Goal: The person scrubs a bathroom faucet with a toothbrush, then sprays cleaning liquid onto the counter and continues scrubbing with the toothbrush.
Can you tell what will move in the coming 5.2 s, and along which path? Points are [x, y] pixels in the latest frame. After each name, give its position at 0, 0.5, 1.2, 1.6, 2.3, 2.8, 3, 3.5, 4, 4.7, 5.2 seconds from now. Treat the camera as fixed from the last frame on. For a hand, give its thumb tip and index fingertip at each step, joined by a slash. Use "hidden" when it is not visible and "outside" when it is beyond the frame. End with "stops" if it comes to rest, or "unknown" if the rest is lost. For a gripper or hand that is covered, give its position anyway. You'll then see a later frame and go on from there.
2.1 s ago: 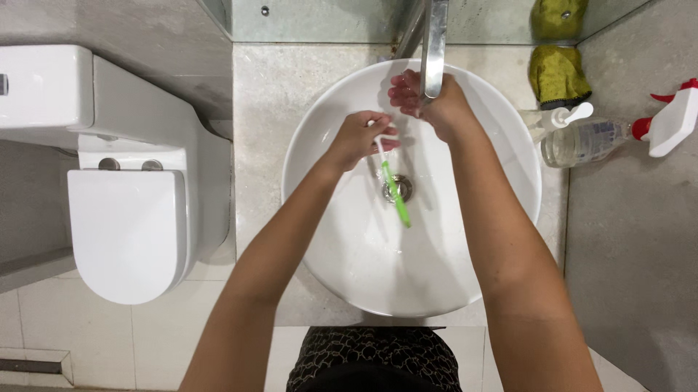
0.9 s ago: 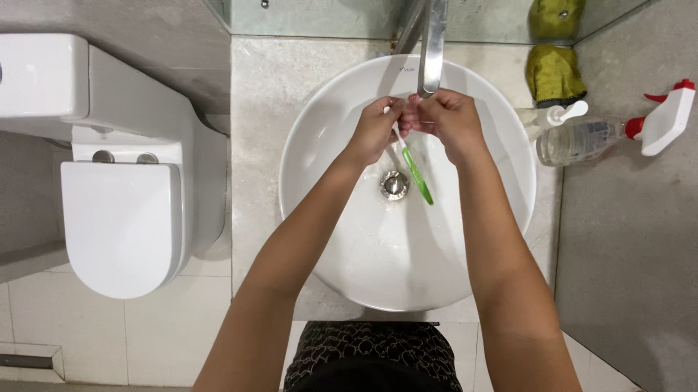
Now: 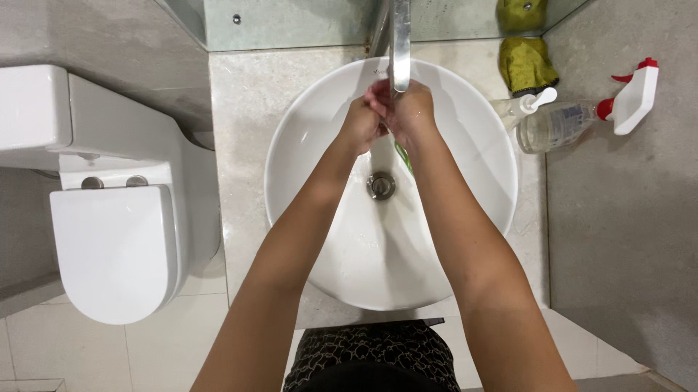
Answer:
green and white toothbrush: [397, 145] [366, 170] [376, 159] [337, 179] [320, 179] [344, 215] [347, 212] [339, 223] [382, 250] [404, 167] [391, 143]
left hand: [377, 99]/[388, 99] [353, 121]/[364, 125] [358, 115]/[369, 115] [325, 129]/[333, 135] [307, 141]/[318, 143] [329, 168]/[338, 169] [319, 177]/[330, 176] [310, 196]/[318, 194] [352, 222]/[361, 217] [409, 97]/[417, 107] [389, 96]/[405, 106]
right hand: [386, 68]/[379, 89] [366, 74]/[357, 82] [356, 73]/[340, 89] [385, 60]/[371, 77] [314, 227]/[303, 229] [402, 107]/[394, 113] unknown

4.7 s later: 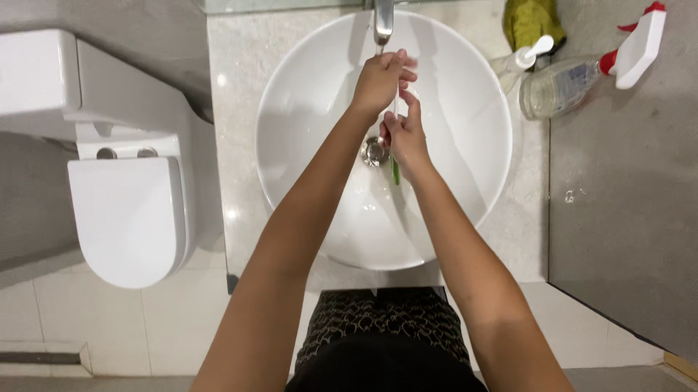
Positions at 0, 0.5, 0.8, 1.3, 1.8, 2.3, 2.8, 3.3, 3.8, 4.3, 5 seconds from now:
green and white toothbrush: [396, 128] [383, 103] [382, 103] [361, 114] [399, 149] [462, 173] [481, 252] [463, 253] stops
clear spray bottle with red and white trigger: [590, 74] [590, 74] [590, 74] [590, 74] [590, 74] [570, 92] [550, 281] [522, 296] [539, 318] [535, 306] [541, 292]
left hand: [402, 55]/[411, 67] [380, 52]/[398, 64] [393, 57]/[398, 72] [375, 72]/[374, 82] [420, 110]/[427, 109] [479, 155]/[483, 150] [492, 239]/[503, 226] [469, 243]/[478, 216] [467, 245]/[478, 221] [471, 245]/[482, 223] [472, 242]/[481, 223]
right hand: [386, 117]/[395, 94] [388, 75]/[377, 79] outside outside [524, 112]/[541, 101] [576, 78]/[613, 71] [553, 260]/[589, 245] [522, 273]/[524, 259] [550, 292]/[556, 279] [543, 283]/[546, 273] [547, 265]/[552, 253]

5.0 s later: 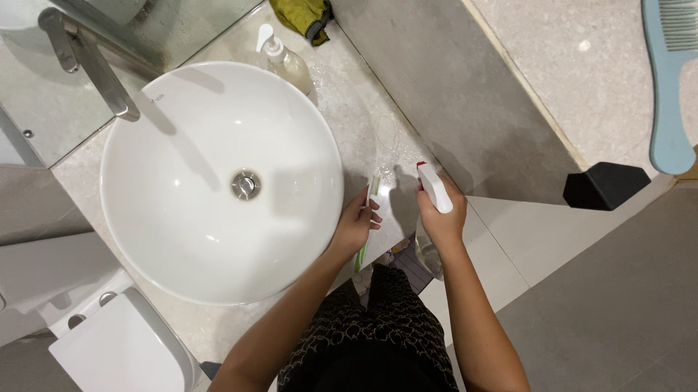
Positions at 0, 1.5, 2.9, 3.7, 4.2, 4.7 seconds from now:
green and white toothbrush: [366, 221] [425, 154] [412, 151] [385, 100] [372, 82] [370, 80]
clear spray bottle with red and white trigger: [432, 218] [374, 210] [373, 207] [364, 179] [360, 173] [360, 172]
left hand: [368, 209]/[370, 187] [423, 142]/[442, 128] [385, 207]/[372, 178] [378, 193]/[364, 145] [371, 179]/[361, 141] [382, 196]/[356, 146]
right hand: [422, 192]/[422, 179] [454, 177]/[419, 173] [412, 165]/[412, 140] [390, 123]/[388, 94] [376, 104]/[371, 74] [379, 105]/[371, 74]

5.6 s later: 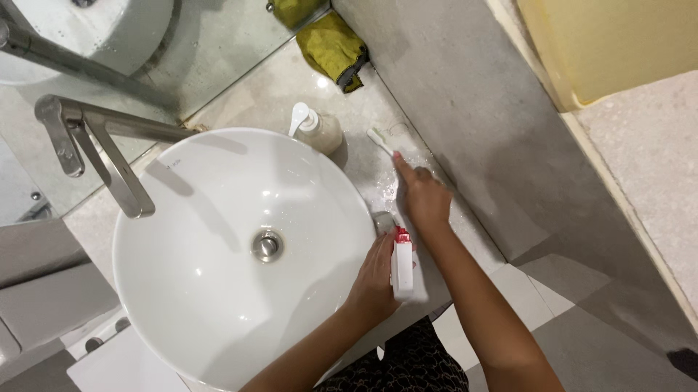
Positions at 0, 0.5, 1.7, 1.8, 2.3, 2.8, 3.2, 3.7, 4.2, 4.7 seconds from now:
green and white toothbrush: [399, 160] [401, 159] [469, 217] [469, 223] [438, 178] [448, 200] [491, 267] [450, 261] [492, 273] [484, 269]
clear spray bottle with red and white trigger: [397, 259] [398, 258] [382, 189] stops
left hand: [424, 295]/[391, 232] [418, 288]/[392, 230] [390, 265]/[361, 224] [406, 277]/[396, 240] [426, 292]/[440, 271] [430, 297]/[445, 285] [435, 300]/[448, 289] [434, 299]/[449, 286] [432, 299]/[446, 287] [439, 301]/[451, 289]
right hand: [407, 178]/[396, 154] [407, 170]/[402, 144] [467, 229]/[463, 208] [468, 242]/[467, 219] [441, 204]/[443, 171] [442, 216]/[447, 195] [487, 283]/[490, 261] [455, 280]/[458, 251] [491, 293]/[490, 270] [480, 288]/[483, 267]

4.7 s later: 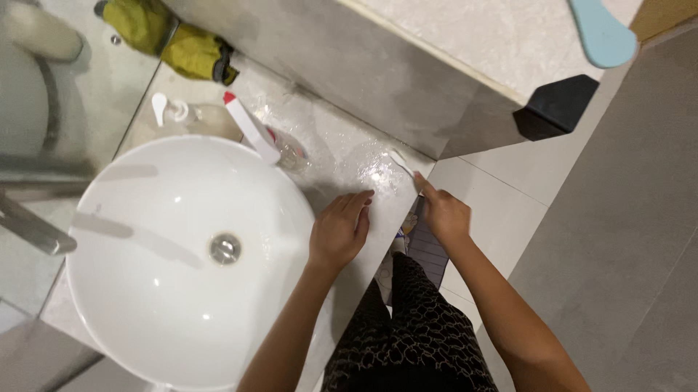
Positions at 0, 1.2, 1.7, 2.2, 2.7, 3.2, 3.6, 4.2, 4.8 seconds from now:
green and white toothbrush: [419, 179] [451, 186] [365, 158] [317, 138] [289, 112] [290, 119] [306, 129] [310, 153] [329, 176]
clear spray bottle with red and white trigger: [269, 136] [269, 136] [269, 136] [272, 142] [291, 159] [296, 160] [285, 152] [252, 103] [257, 93]
left hand: [365, 210]/[371, 194] [364, 212]/[370, 198] [353, 211]/[349, 187] [291, 162]/[245, 145] [304, 176]/[270, 148] [303, 177]/[274, 144] [294, 163]/[261, 135] [261, 112]/[227, 85] [299, 176]/[279, 152]
right hand: [424, 196]/[417, 177] [453, 202]/[449, 184] [365, 180]/[361, 154] [331, 155]/[312, 127] [299, 123]/[282, 114] [305, 128]/[288, 119] [321, 141]/[304, 123] [323, 163]/[301, 147] [342, 182]/[325, 172]

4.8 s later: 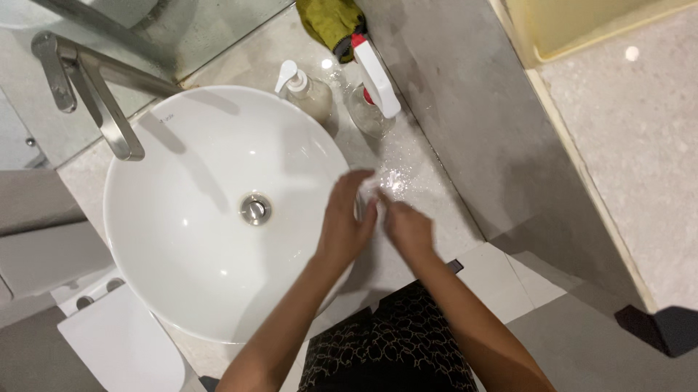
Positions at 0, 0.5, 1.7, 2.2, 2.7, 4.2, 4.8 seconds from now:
green and white toothbrush: [383, 198] [430, 187] [440, 245] [394, 278] [443, 276] [384, 245] [383, 171]
left hand: [369, 201]/[366, 172] [389, 265]/[400, 244] [382, 266]/[402, 252] [388, 271]/[406, 252] [387, 271]/[402, 253] [362, 271]/[383, 252] [369, 271]/[388, 247]
right hand: [391, 210]/[381, 192] [424, 218]/[423, 191] [434, 269]/[437, 249] [398, 299]/[395, 270] [447, 305]/[444, 270] [391, 261]/[384, 237] [393, 200]/[389, 169]

